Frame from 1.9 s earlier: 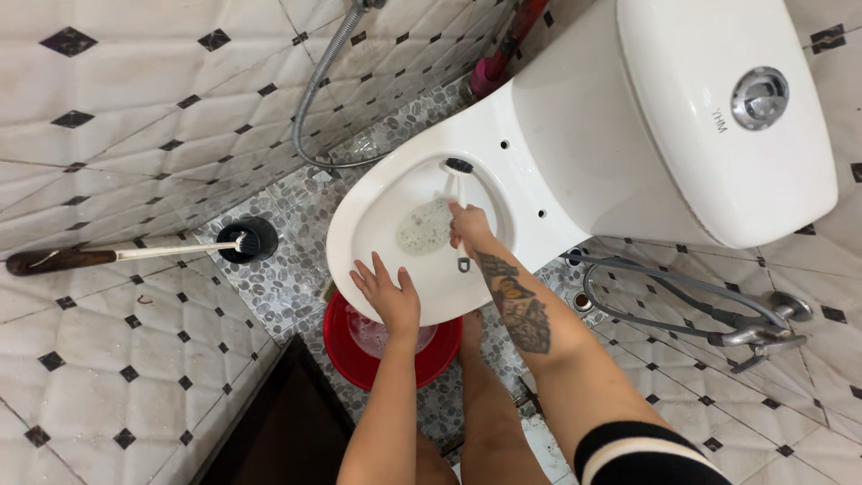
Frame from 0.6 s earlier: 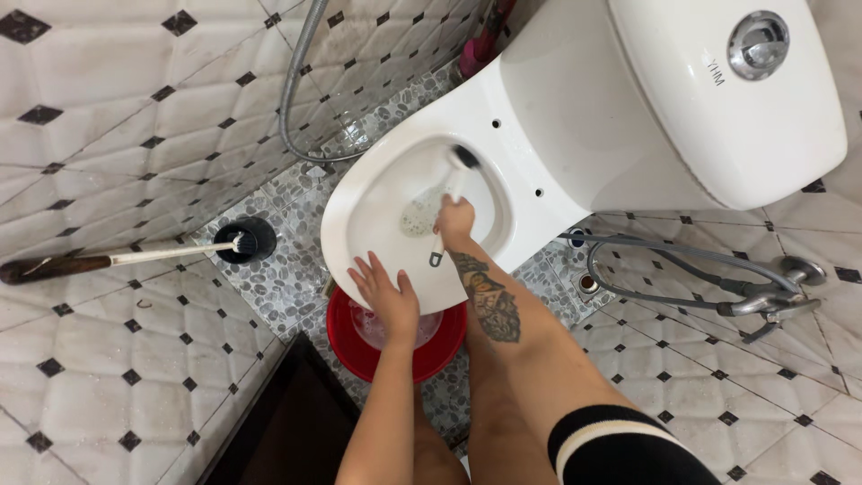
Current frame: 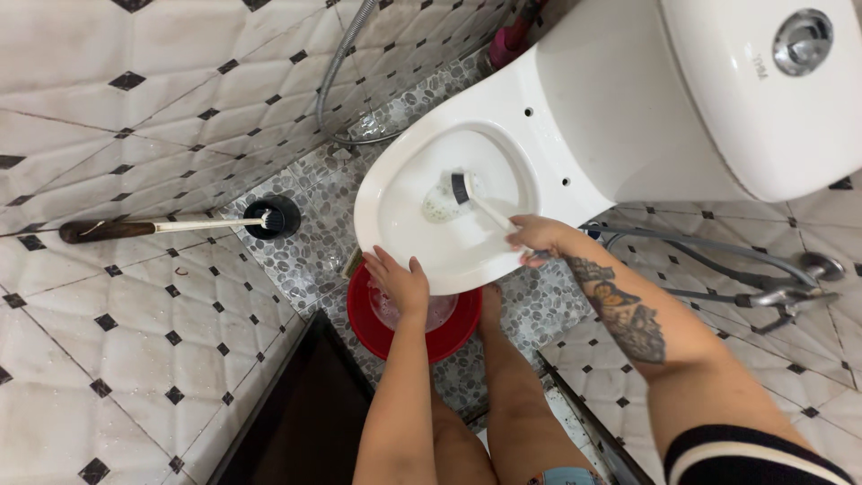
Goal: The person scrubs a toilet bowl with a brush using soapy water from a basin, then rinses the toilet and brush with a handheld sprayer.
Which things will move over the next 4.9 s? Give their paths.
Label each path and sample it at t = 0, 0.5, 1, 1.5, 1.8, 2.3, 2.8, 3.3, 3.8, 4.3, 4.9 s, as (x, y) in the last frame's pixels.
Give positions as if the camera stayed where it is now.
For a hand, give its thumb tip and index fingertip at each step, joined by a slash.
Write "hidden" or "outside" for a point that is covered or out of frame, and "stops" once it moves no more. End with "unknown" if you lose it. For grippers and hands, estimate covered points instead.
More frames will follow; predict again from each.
white toilet brush with black bristles: (493, 216) (474, 208) (434, 198) (405, 213) (422, 186) (402, 244) (399, 231) (497, 153) (477, 209) (420, 216) (418, 218)
left hand: (413, 256)/(374, 246) (394, 257)/(363, 247) (388, 258)/(365, 242) (401, 259)/(368, 240) (387, 260)/(366, 240) (390, 256)/(373, 240) (379, 262)/(368, 253) (404, 261)/(389, 253) (409, 257)/(368, 250) (396, 257)/(374, 239) (394, 261)/(376, 240)
right hand: (512, 240)/(507, 229) (489, 221)/(485, 216) (434, 209)/(438, 222) (407, 227)/(411, 235) (418, 207)/(418, 213) (409, 271)/(414, 266) (417, 255)/(419, 252) (540, 164)/(532, 160) (491, 225)/(492, 225) (430, 239)/(438, 236) (424, 226)/(417, 230)

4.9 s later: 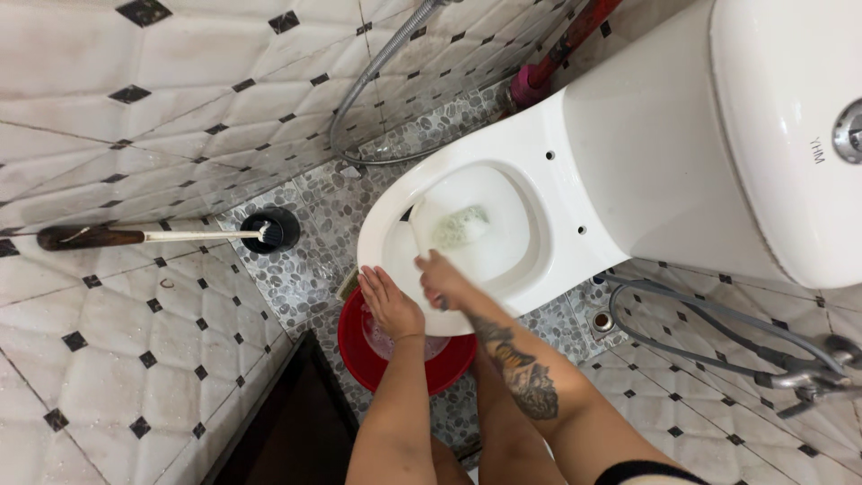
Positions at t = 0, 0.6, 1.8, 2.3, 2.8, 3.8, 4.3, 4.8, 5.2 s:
white toilet brush with black bristles: (420, 245) (428, 227) (512, 177) (452, 279) (440, 276) (452, 281) (513, 302) (519, 283) (544, 295)
grey shower hose: (700, 302) (700, 302) (700, 302) (700, 302) (700, 302) (764, 331) (801, 472) (670, 402) (643, 428)
left hand: (391, 288)/(375, 265) (390, 283)/(371, 263) (409, 305)/(381, 278) (434, 298)/(410, 276) (445, 274)/(449, 286) (464, 275)/(467, 290) (532, 313)/(529, 312) (549, 302)/(539, 300) (560, 338)/(547, 330)
right hand: (426, 254)/(419, 257) (432, 238)/(439, 241) (546, 202)/(529, 184) (455, 294)/(455, 296) (548, 306)/(546, 296) (757, 346)/(764, 343) (744, 446)/(747, 439) (673, 415)/(677, 400) (574, 417)/(570, 394)

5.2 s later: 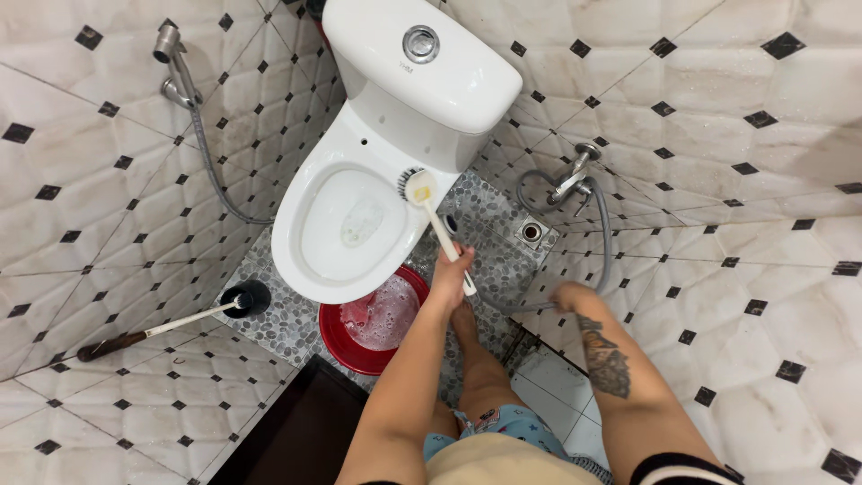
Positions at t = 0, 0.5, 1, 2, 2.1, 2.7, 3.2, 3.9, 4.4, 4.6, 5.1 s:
white toilet brush with black bristles: (439, 228) (430, 250) (373, 218) (354, 226) (349, 227) (349, 228) (365, 230) (356, 249) (389, 337) (393, 323) (380, 337)
white handheld shower head: hidden hidden (402, 220) (384, 201) (380, 201) (419, 215) (398, 322) (395, 321) (416, 318) (420, 309) (407, 338)
grey shower hose: (593, 286) (572, 271) (542, 250) (467, 224) (467, 203) (462, 218) (450, 282) (423, 277) (414, 258) (413, 264) (407, 279)
chrome faucet lever: (583, 201) (583, 201) (583, 201) (565, 201) (566, 203) (586, 188) stops
left hand: (469, 250)/(457, 250) (454, 283)/(446, 284) (406, 237)/(399, 242) (395, 249)/(383, 255) (391, 251)/(381, 257) (372, 237)/(384, 241) (373, 204)/(390, 212) (378, 255)/(379, 250) (400, 344)/(395, 340) (409, 329)/(400, 327) (374, 246)/(372, 241)
right hand: (547, 309)/(542, 294) (445, 229)/(443, 238) (448, 247)/(449, 241) (554, 203)/(548, 209) (543, 202)/(537, 208) (417, 256)/(419, 271) (423, 359)/(425, 368) (416, 349)/(427, 356) (426, 336)/(435, 338) (428, 328)/(440, 334) (421, 358)/(430, 353)

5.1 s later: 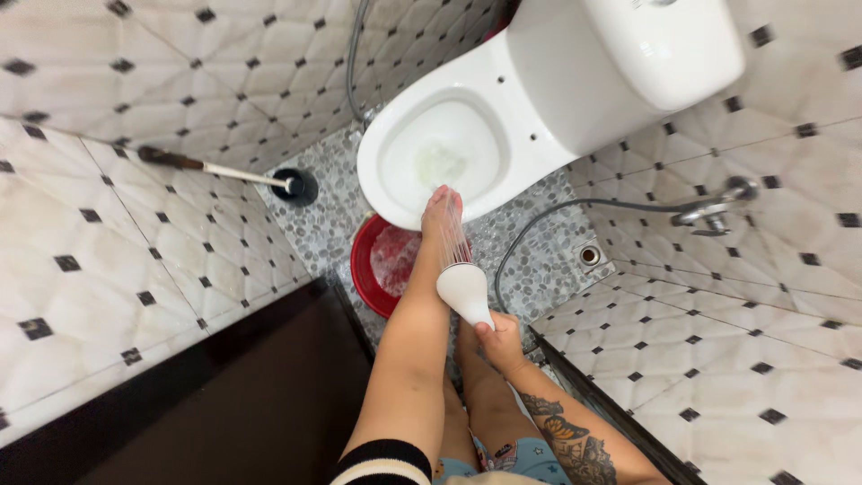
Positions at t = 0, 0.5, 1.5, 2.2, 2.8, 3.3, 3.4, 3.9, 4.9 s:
white handheld shower head: (466, 294) (673, 266) (840, 252) (792, 122) (770, 108) (768, 105) (752, 118) outside (651, 162)
grey shower hose: (539, 216) (574, 285) (689, 362) (715, 324) (650, 309) (668, 294) (686, 303) (701, 320) (648, 379)
left hand: (447, 192)/(444, 187) (615, 125)/(620, 118) (721, 91)/(719, 75) (809, 152)/(767, 174) (773, 139)/(746, 164) (688, 39)/(689, 58) (681, 21)/(680, 18) (709, 59)/(705, 53) (479, 66)/(486, 50)
right hand: (480, 320)/(480, 323) (678, 332)/(616, 329) outside/(729, 324) (834, 92)/(790, 91) outside/(696, 26) (769, 153)/(721, 156) (773, 171)/(729, 168) outside/(806, 231) (694, 211)/(627, 250)

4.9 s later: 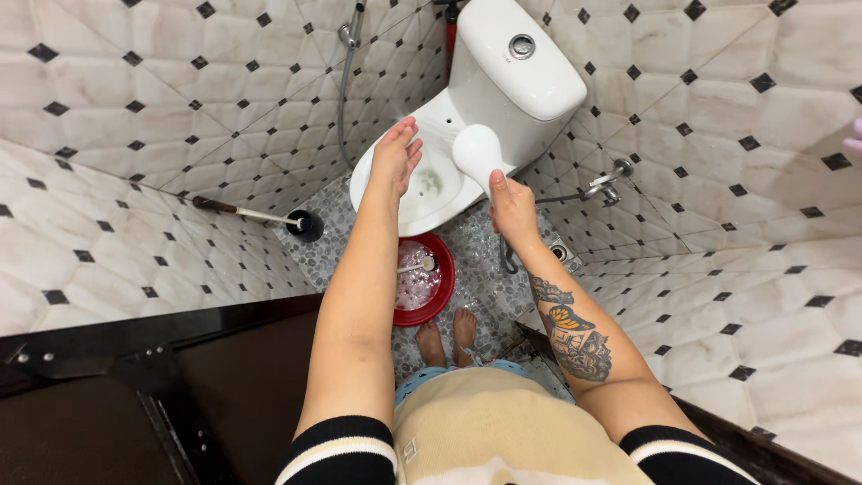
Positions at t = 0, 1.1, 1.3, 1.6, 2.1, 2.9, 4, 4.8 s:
white handheld shower head: (480, 156) (379, 232) (386, 241) (396, 266) (500, 279) (544, 303) (584, 286) (574, 297)
grey shower hose: (509, 263) (468, 235) (472, 234) (479, 234) (521, 228) (540, 244) (532, 315) (538, 360)
left hand: (409, 128)/(414, 119) (345, 198)/(346, 190) (352, 205)/(352, 197) (371, 225)/(372, 220) (469, 232)/(475, 231) (515, 283)/(515, 273) (523, 244)/(526, 231) (541, 272)/(552, 275)
right hand: (497, 173)/(490, 202) (395, 240)/(405, 263) (402, 250)/(408, 270) (409, 279)/(416, 287) (509, 295)/(496, 319) (561, 318)/(533, 335) (584, 307)/(565, 307) (595, 315)/(562, 321)

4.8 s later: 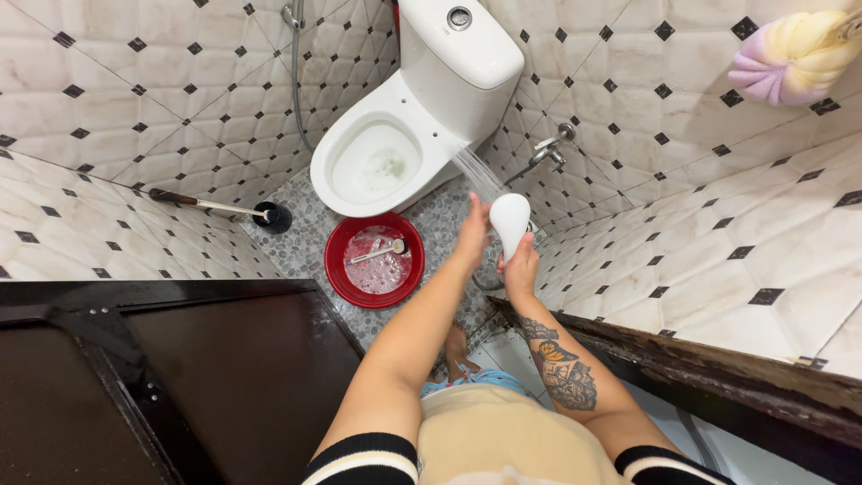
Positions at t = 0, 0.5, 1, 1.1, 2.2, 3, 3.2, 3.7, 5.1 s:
white handheld shower head: (510, 221) (507, 166) (480, 55) (495, 50) (327, 31) (316, 166) (333, 183) (362, 152) (384, 154)
grey shower hose: (482, 283) (470, 239) (456, 191) (451, 181) (409, 111) (401, 131) (410, 138) (435, 136) (444, 132)
left hand: (481, 205)/(495, 211) (509, 167)/(461, 148) (470, 49)/(467, 52) (458, 40)/(472, 46) (332, 93)/(335, 89) (314, 194)/(326, 192) (330, 202)/(346, 200) (333, 181)/(334, 177) (384, 166)/(398, 176)
right hand: (529, 234)/(503, 246) (525, 99)/(511, 111) (492, 85)/(489, 85) (478, 81)/(494, 76) (331, 43)/(338, 38) (321, 178)/(329, 164) (340, 191)/(347, 180) (370, 160)/(377, 163) (395, 136)/(393, 150)

